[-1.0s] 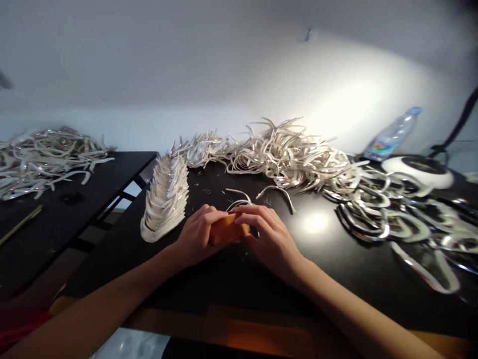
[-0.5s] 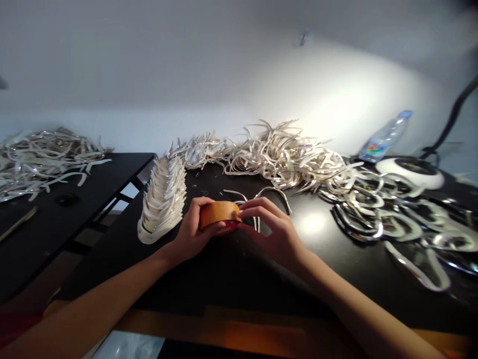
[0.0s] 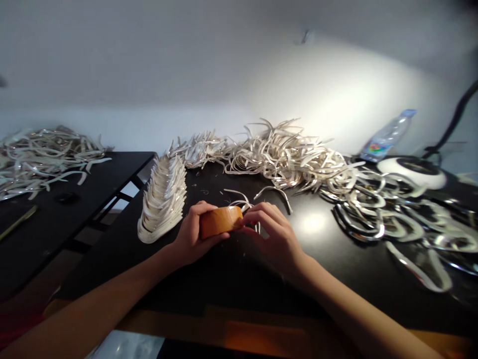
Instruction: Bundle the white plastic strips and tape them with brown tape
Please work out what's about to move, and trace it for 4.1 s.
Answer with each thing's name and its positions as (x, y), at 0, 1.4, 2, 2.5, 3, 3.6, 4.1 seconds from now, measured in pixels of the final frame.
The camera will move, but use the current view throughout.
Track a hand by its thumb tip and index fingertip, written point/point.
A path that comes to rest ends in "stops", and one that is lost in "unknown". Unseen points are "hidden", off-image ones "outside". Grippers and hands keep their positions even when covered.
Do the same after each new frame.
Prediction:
brown tape roll: (221, 221) (220, 221) (219, 221) (219, 215) (233, 213) (293, 241) (320, 256)
left hand: (226, 234)/(214, 208) (228, 231)/(217, 208) (226, 234)/(213, 207) (223, 227)/(210, 203) (213, 212)/(231, 210) (228, 230)/(235, 226) (226, 227)/(230, 224)
right hand: (241, 227)/(243, 226) (244, 225)/(242, 229) (245, 228)/(239, 228) (262, 203)/(259, 212) (221, 241)/(250, 185) (271, 230)/(272, 228) (298, 240)/(299, 238)

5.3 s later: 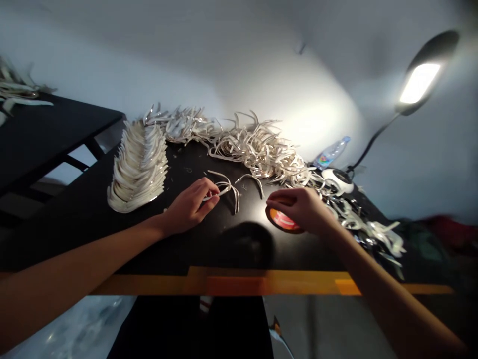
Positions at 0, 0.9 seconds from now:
brown tape roll: (285, 217) (328, 277)
right hand: (269, 203)/(269, 202) (302, 256)/(303, 259)

